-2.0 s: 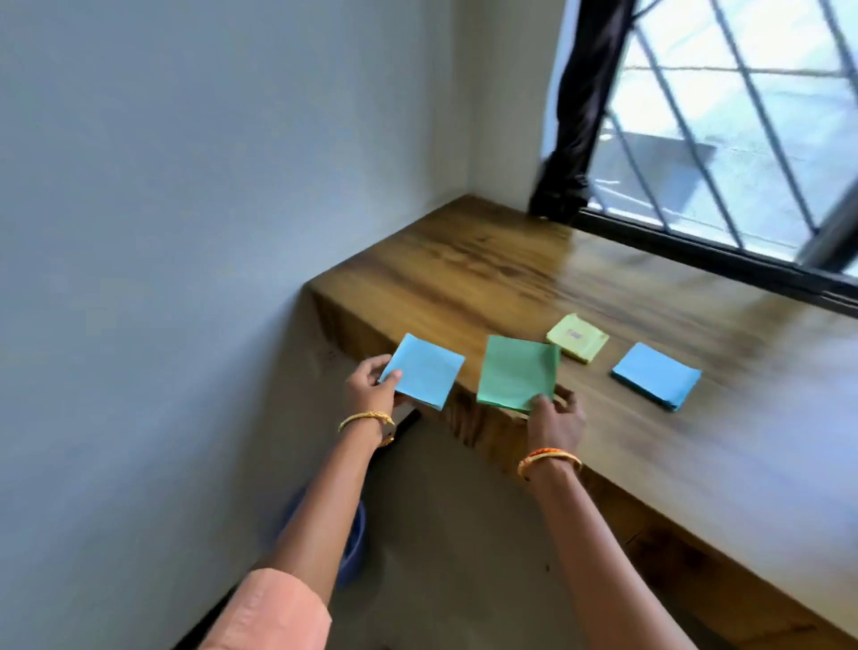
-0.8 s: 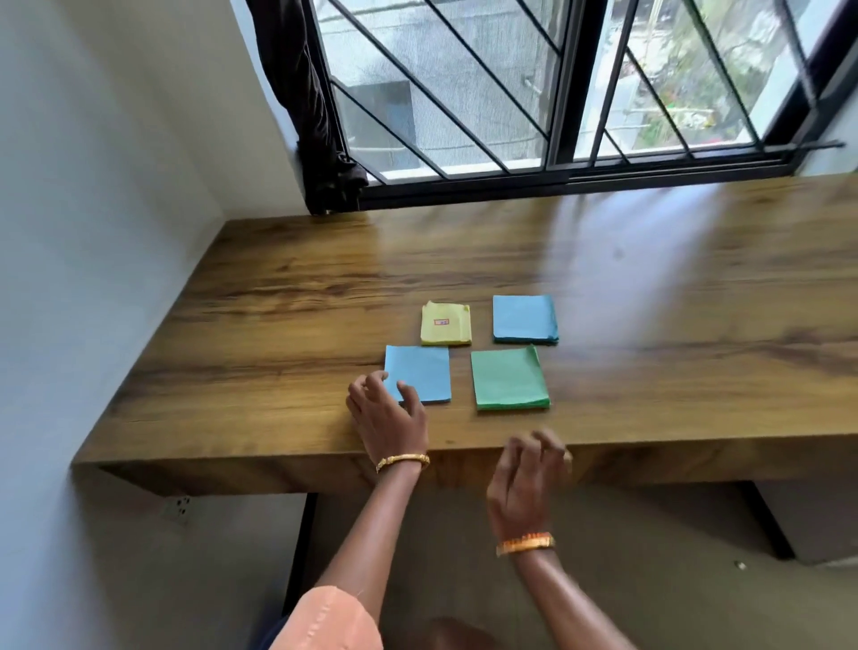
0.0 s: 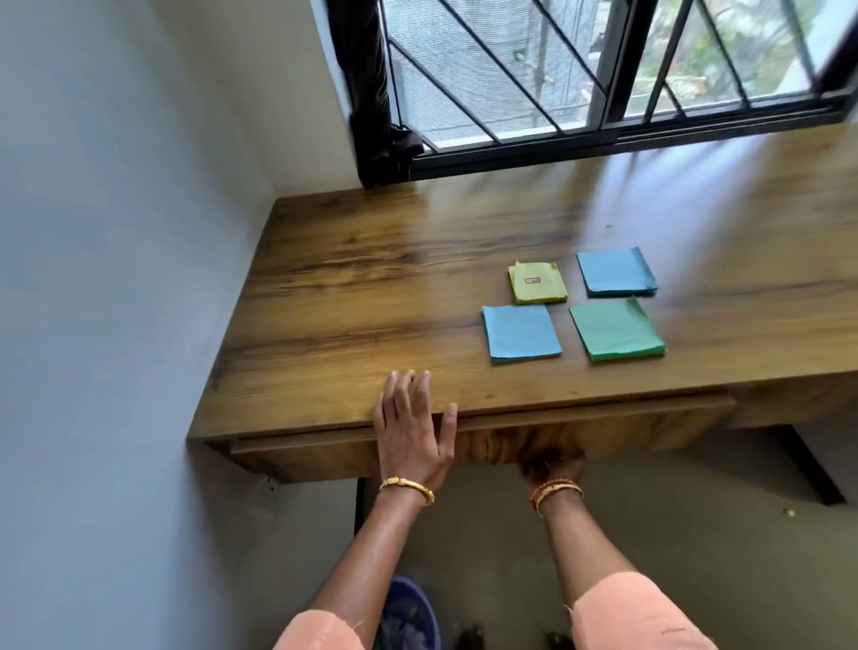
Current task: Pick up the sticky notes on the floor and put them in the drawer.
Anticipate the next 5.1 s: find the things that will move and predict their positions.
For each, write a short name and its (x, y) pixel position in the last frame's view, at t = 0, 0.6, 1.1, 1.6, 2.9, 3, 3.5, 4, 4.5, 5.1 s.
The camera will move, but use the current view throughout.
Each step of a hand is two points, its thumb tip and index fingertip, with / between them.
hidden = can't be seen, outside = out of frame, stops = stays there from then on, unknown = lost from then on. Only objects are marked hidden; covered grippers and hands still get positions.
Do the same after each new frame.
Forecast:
light blue sticky note pad: (521, 332) (521, 332) (521, 332) (521, 332) (462, 381) (434, 435) (389, 585) (400, 590) stops
green sticky note pad: (617, 330) (617, 330) (617, 330) (617, 330) (575, 382) (528, 438) (478, 573) (472, 586) stops
wooden desk drawer: (483, 440) (510, 607) outside outside stops
left hand: (449, 404)/(424, 379) (457, 547)/(437, 559) (462, 642)/outside (517, 362)/(484, 348) (446, 404)/(417, 379) (416, 463)/(410, 442) (362, 604)/(339, 585) (399, 617)/(384, 538) (405, 621)/(392, 541) (476, 392)/(466, 389)
right hand: (572, 439)/(552, 438) (578, 528)/(569, 520) (595, 618)/(590, 621) (623, 330)/(669, 333) (599, 414)/(599, 393) (558, 467)/(546, 438) (501, 568)/(508, 547) (467, 602)/(469, 521) (468, 603)/(467, 524) (551, 332)/(556, 334)

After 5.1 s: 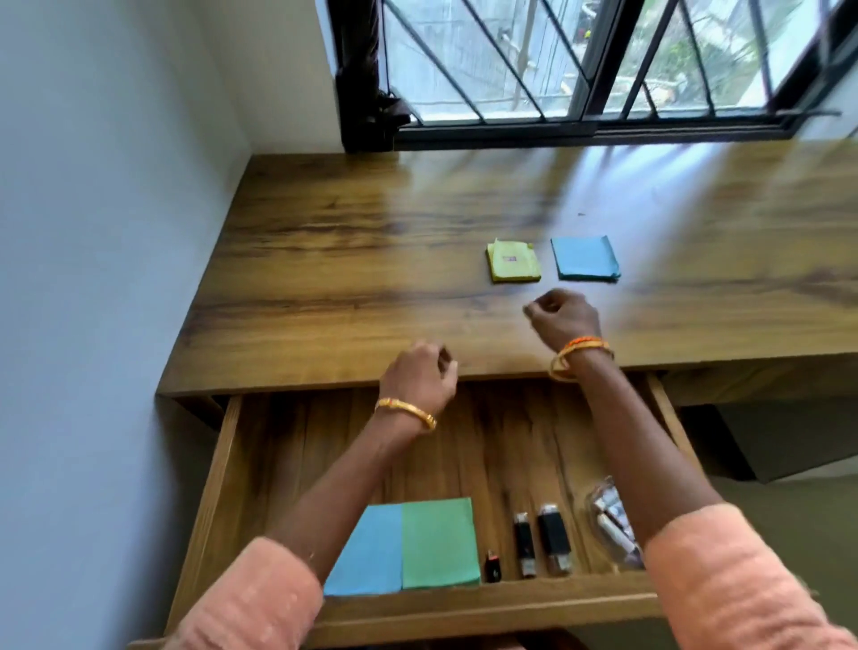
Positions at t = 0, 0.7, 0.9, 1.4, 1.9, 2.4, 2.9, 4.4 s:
small yellow sticky note pad: (513, 260) (516, 269) (516, 266) (399, 435) (373, 465) (376, 470) (374, 473) (373, 502)
thick blue sticky note pad: (586, 257) (580, 262) (574, 263) (484, 424) (439, 456) (438, 458) (436, 461) (440, 494)
left hand: (455, 357)/(445, 355) (530, 277)/(496, 242) (529, 269)/(504, 251) (391, 425)/(397, 409) (362, 454)/(359, 434) (363, 465)/(371, 442) (352, 466)/(337, 439) (452, 611)/(424, 532)
right hand: (526, 306)/(530, 309) (552, 275)/(600, 260) (586, 247)/(588, 253) (498, 418)/(481, 400) (448, 454)/(472, 430) (446, 465)/(468, 428) (449, 469)/(470, 433) (468, 610)/(478, 542)

